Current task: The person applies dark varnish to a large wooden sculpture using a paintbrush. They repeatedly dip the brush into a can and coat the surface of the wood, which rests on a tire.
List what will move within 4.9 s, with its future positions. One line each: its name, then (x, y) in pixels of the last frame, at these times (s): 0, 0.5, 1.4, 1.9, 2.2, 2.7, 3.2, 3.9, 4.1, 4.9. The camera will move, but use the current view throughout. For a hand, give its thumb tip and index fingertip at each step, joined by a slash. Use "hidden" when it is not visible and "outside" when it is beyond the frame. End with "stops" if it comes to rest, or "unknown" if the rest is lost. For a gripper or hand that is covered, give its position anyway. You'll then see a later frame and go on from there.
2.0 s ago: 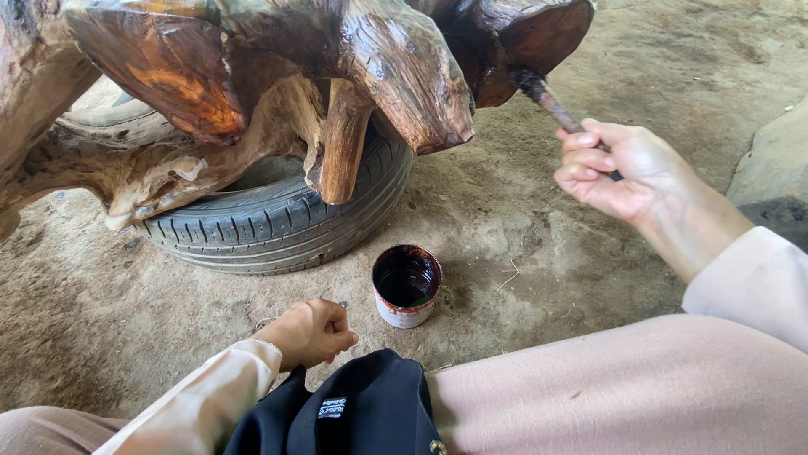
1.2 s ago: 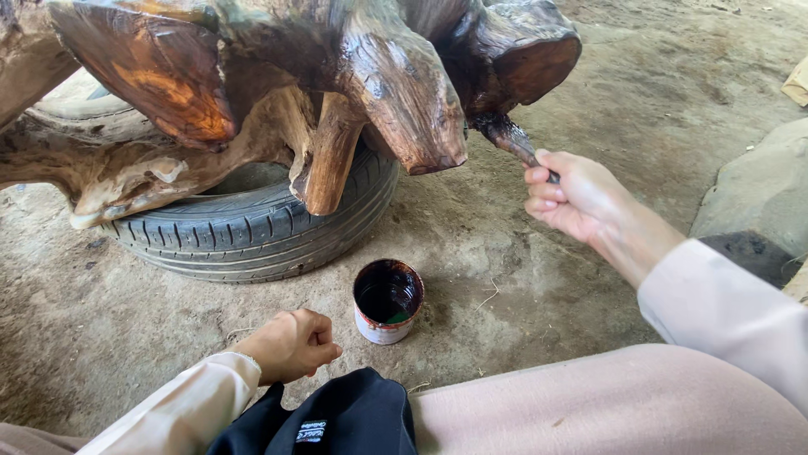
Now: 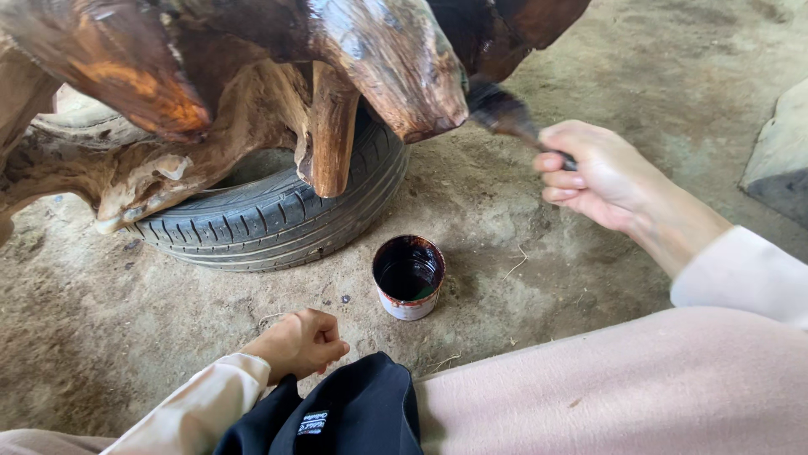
paintbrush: (520, 128) (445, 97) (441, 98) (476, 197) (442, 239) (450, 252) (417, 253) (385, 231) (394, 227) (384, 269)
can of dark varnish: (409, 277) (409, 277) (409, 277) (409, 277) (409, 277) (421, 270) (379, 282) (321, 279) (320, 275) (309, 258)
left hand: (348, 346)/(331, 356) (330, 344)/(312, 358) (333, 338)/(316, 351) (334, 314)/(328, 302) (405, 309)/(366, 229) (451, 297)/(396, 225) (413, 296)/(350, 238) (370, 275)/(292, 240) (370, 271)/(290, 239) (367, 249)/(280, 238)
right hand: (545, 133)/(545, 137) (452, 97)/(448, 100) (429, 88)/(420, 88) (502, 191)/(497, 194) (462, 227)/(460, 222) (461, 248)/(462, 240) (439, 249)/(438, 236) (410, 230)/(412, 219) (415, 225)/(417, 221) (398, 280)/(398, 293)

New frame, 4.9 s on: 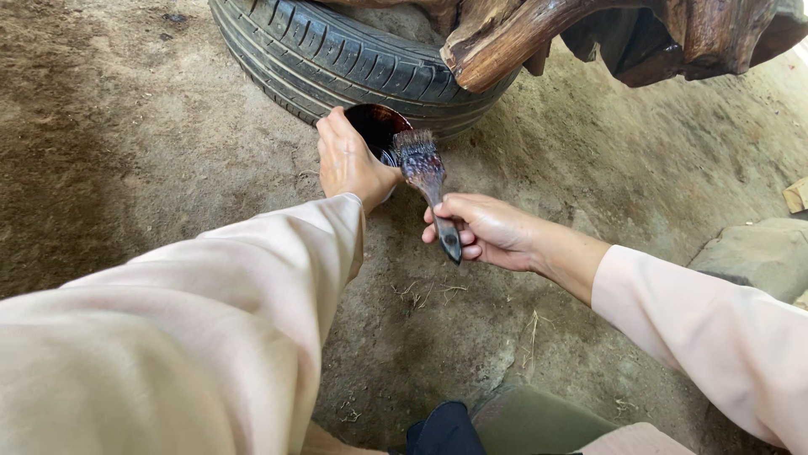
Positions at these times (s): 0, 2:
paintbrush: (431, 190) (486, 19)
can of dark varnish: (377, 142) (363, 190)
left hand: (413, 167)/(341, 110) (258, 56)/(240, 70)
right hand: (439, 206)/(430, 218) outside

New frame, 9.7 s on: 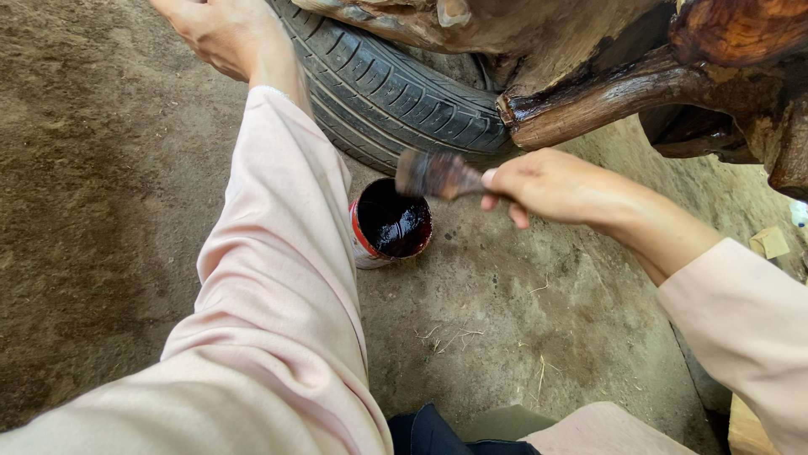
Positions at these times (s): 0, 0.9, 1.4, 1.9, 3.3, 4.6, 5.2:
paintbrush: (465, 179) (420, 212) (520, 193) (545, 83) (511, 96) (512, 123) (524, 106)
right hand: (485, 173)/(489, 204) (435, 220)/(447, 213) (545, 204)/(526, 223) (530, 80)/(520, 95) (491, 102)/(484, 119) (502, 124)/(497, 130) (512, 101)/(511, 103)

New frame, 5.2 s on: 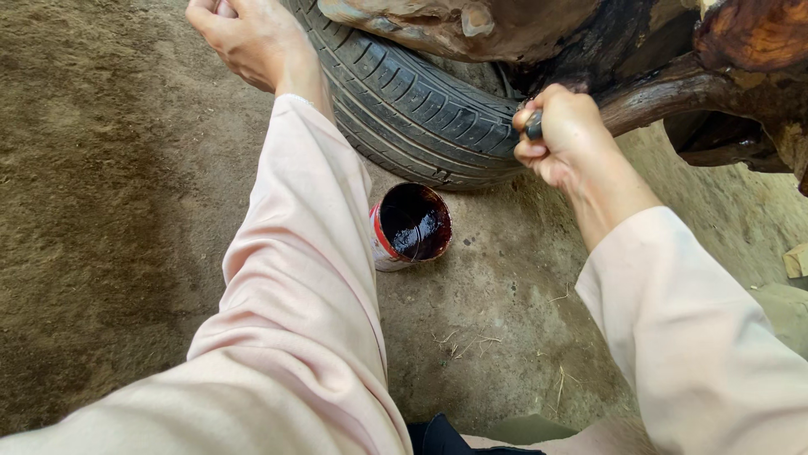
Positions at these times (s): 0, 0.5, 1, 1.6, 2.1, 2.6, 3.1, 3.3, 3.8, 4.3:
paintbrush: (545, 114) (557, 110) (550, 110) (540, 114) (597, 73) (578, 100) (569, 119) (616, 70) (600, 84) (641, 76)
right hand: (534, 108)/(533, 111) (545, 97)/(549, 95) (527, 101)/(540, 100) (530, 92)/(526, 98) (583, 74)/(557, 89) (588, 73)/(575, 79) (557, 98)/(554, 102) (626, 46)/(602, 59) (612, 59)/(592, 71) (658, 51)/(623, 64)

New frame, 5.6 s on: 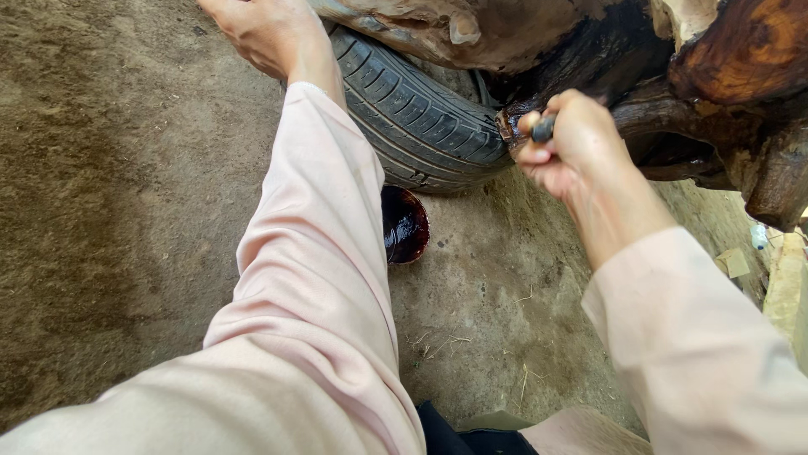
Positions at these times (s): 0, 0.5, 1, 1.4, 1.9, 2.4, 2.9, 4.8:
paintbrush: (552, 121) (508, 144) (497, 128) (506, 124) (511, 96) (505, 74) (552, 69) (574, 45)
right hand: (554, 103)/(552, 106) (502, 134)/(503, 136) (493, 112)/(492, 115) (496, 117)/(496, 113) (521, 88)/(499, 90) (514, 60)/(493, 66) (525, 58)/(510, 65) outside

